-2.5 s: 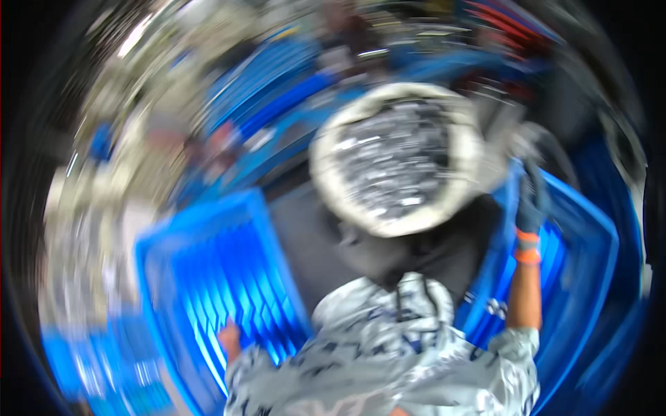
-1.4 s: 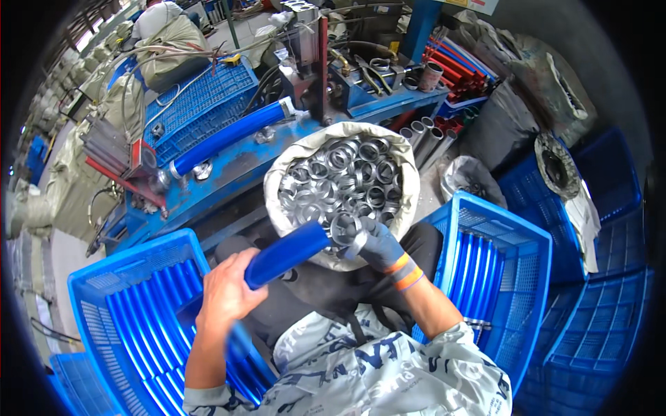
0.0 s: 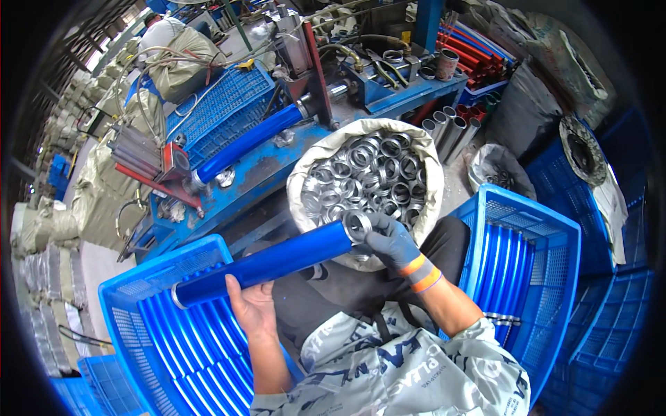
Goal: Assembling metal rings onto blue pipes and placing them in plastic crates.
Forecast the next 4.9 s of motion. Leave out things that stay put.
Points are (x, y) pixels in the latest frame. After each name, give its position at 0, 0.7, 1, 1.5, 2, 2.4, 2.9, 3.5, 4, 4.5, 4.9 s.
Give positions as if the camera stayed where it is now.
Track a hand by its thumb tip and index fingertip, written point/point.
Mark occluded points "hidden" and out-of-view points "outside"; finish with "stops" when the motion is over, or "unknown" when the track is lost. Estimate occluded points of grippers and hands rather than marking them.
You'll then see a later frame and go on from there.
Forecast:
blue metal pipe: (248, 141) (248, 141) (248, 141) (245, 147) (302, 45) (552, 186) (543, 274) (520, 277) hidden hidden hidden
blue metal pipe: (271, 262) (257, 261) (251, 259) (208, 266) (233, 215) (240, 145) (244, 148) (252, 140) stops
blue metal pipe: hidden hidden hidden hidden hidden hidden hidden hidden hidden (238, 359) (268, 263)
silver metal ring: (177, 297) (161, 292) (159, 284) (154, 319) (157, 253) (184, 184) hidden hidden hidden hidden (191, 180)
silver metal ring: (357, 226) (350, 232) (343, 230) (258, 217) (320, 176) (303, 110) hidden hidden hidden hidden (295, 110)
left hand: (227, 278)/(237, 258) (224, 280)/(231, 258) (230, 274)/(236, 256) (194, 296)/(205, 274) (232, 226)/(230, 219) (234, 140)/(241, 147) (229, 144)/(240, 153) (262, 200)/(258, 210) (290, 373)/(280, 373) (245, 342)/(225, 339) (274, 281)/(255, 251)
right hand: (368, 232)/(352, 224) (354, 252)/(348, 197) (345, 243)/(338, 204) (249, 145)/(245, 127) (300, 108)/(307, 64) (532, 238)/(547, 222) (537, 298)/(553, 291) (520, 285)/(523, 286) (441, 197)/(436, 179) (351, 225)/(345, 222) (369, 204)/(368, 212)

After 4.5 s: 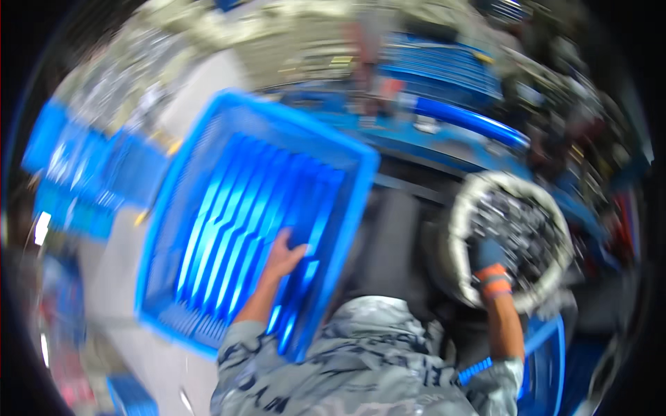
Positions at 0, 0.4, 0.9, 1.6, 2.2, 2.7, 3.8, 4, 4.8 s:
blue metal pipe: (468, 119) (468, 119) (468, 119) (468, 119) (468, 119) (468, 119) (447, 91) (606, 135) (541, 406)
blue metal pipe: (286, 255) (483, 223) (520, 227) (484, 233) (513, 185) (480, 217) (411, 159) (467, 150) (466, 114)
silver metal ring: hidden (431, 98) (431, 98) (431, 98) (431, 98) (431, 98) (394, 54) hidden (583, 377)
silver metal ring: hidden (506, 250) (516, 254) (511, 259) (338, 67) (335, 173) (291, 164) (357, 126) hidden
silver metal ring: hidden hidden hidden hidden hidden (502, 247) (477, 177) (525, 189) hidden
left hand: (310, 249)/(292, 229) (418, 237)/(426, 201) (431, 235)/(448, 207) (425, 241)/(446, 219) (405, 183)/(406, 166) (402, 202)/(413, 199) (355, 176)/(365, 174) (428, 157)/(428, 152) (434, 117)/(437, 130)
right hand: (474, 248)/(471, 240) (508, 249)/(500, 253) (495, 275)/(515, 247) (491, 281)/(510, 244) (471, 254)/(473, 251) (498, 259)/(507, 235) (483, 120)/(490, 96) (570, 174)/(590, 164) outside

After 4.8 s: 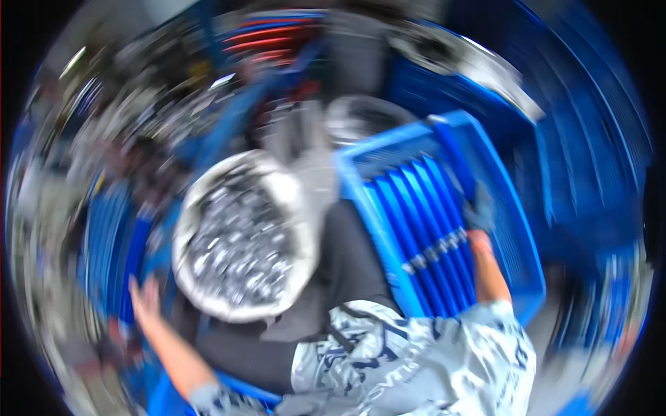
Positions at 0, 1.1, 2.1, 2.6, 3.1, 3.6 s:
blue metal pipe: (459, 172) (473, 182) hidden hidden hidden hidden
blue metal pipe: hidden hidden (216, 359) (222, 351) (230, 360) (201, 346)
silver metal ring: hidden hidden (270, 250) (252, 273) (262, 293) (185, 292)
left hand: (143, 284)/(157, 279) (303, 326)/(294, 328) (234, 375)/(205, 363) (235, 371)/(209, 354) (238, 374)/(218, 355) (231, 368)/(203, 355)
right hand: (469, 203)/(482, 184) (398, 158)/(407, 144) (272, 250)/(268, 245) (265, 280)/(247, 256) (271, 299)/(246, 271) (256, 224)/(243, 210)

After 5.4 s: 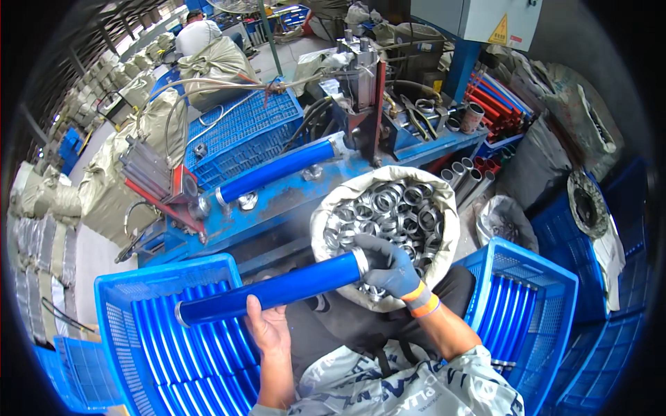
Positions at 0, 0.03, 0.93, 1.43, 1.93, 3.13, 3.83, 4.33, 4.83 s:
blue metal pipe: (279, 170) (279, 170) (252, 151) (555, 163) (560, 308) (424, 388) (447, 395) hidden hidden
blue metal pipe: (273, 290) (271, 289) (243, 264) (268, 170) (249, 169) (276, 159) (277, 166) stops
blue metal pipe: hidden hidden hidden hidden hidden hidden hidden (221, 385) (275, 287)
silver metal ring: (220, 196) (220, 196) (182, 159) (597, 38) (588, 266) hidden hidden hidden hidden
silver metal ring: (337, 147) (337, 147) (328, 139) (469, 260) hidden hidden hidden hidden hidden
silver metal ring: (181, 314) (179, 313) (169, 298) (205, 197) hidden hidden hidden (219, 197) (219, 197)
silver metal ring: (360, 261) (358, 260) (294, 219) (328, 140) hidden hidden hidden (336, 147) (336, 147)
left hand: (249, 298)/(255, 279) (249, 298)/(255, 279) (224, 276)/(234, 264) (267, 161)/(272, 165) (263, 164)/(270, 164) (255, 192)/(255, 190) (234, 386)/(229, 391) (228, 393)/(223, 389) (270, 312)/(255, 283)
right hand: (365, 282)/(360, 234) (365, 279)/(358, 236) (288, 159)/(286, 133) (513, 245)/(517, 200) (542, 334)/(563, 329) (419, 415)/(433, 410) (446, 406)/(450, 407) (372, 264)/(371, 244) (353, 244)/(350, 249)

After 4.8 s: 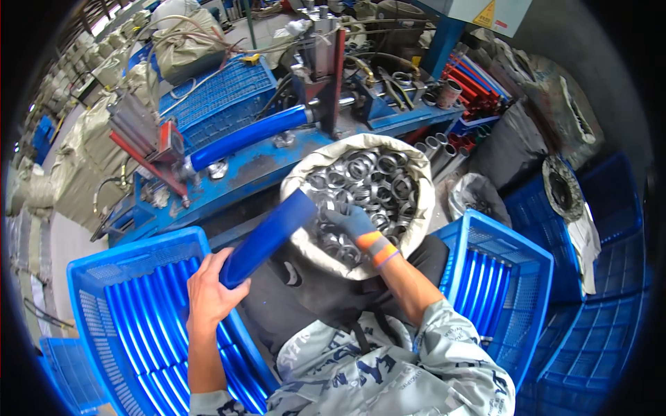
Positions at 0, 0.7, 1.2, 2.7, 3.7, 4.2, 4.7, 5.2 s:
blue metal pipe: (250, 135) (250, 135) (250, 135) (250, 135) (381, 51) (554, 258) (442, 378) (445, 374)
blue metal pipe: (250, 255) (262, 263) (218, 245) (238, 248) (249, 136) (256, 139) (250, 133) (248, 136)
silver metal ring: (189, 164) (189, 164) (189, 164) (189, 164) (497, 164) (601, 190) (453, 347) hidden
silver metal ring: (309, 113) (309, 113) (309, 113) (309, 113) (452, 261) (492, 313) hidden hidden
silver metal ring: (326, 213) (342, 219) (210, 171) (148, 280) (176, 171) (193, 167) hidden hidden
silver metal ring: hidden hidden hidden (324, 219) (318, 113) (318, 117) hidden hidden
left hand: (245, 281)/(228, 250) (256, 284)/(250, 251) (244, 284)/(224, 255) (228, 255)/(231, 239) (238, 135)/(244, 139) (252, 131)/(259, 141) (244, 137)/(249, 147) (200, 334)/(201, 334)
right hand: (329, 211)/(326, 217) (348, 238)/(345, 202) (309, 213)/(313, 204) (328, 235)/(321, 200) (398, 145)/(415, 92) (517, 296)/(539, 278) (427, 400)/(442, 394) (458, 353)/(460, 352)

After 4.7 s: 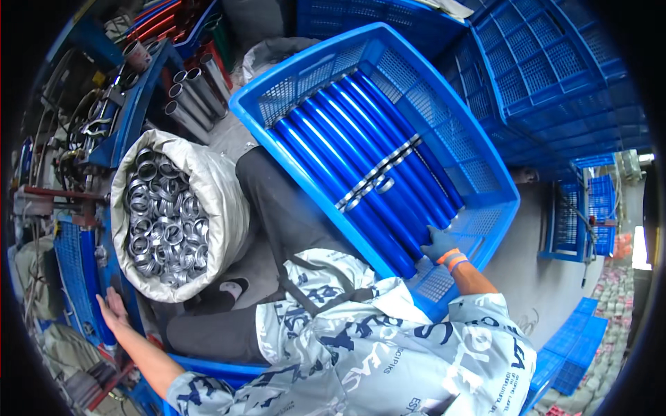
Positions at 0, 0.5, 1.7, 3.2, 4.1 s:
blue metal pipe: hidden hidden outside (154, 375) (165, 384)
silver metal ring: hidden hidden (177, 217) (104, 332) outside
silver metal ring: hidden hidden hidden (164, 253) (158, 303)
left hand: (95, 298)/(105, 293) (254, 411)/(256, 409) outside (183, 383)/(158, 378) (169, 397)/(158, 381)
right hand: (422, 245)/(429, 224) (393, 186)/(394, 182) (177, 235)/(177, 232) (160, 261)/(164, 260) (172, 316)/(142, 286)

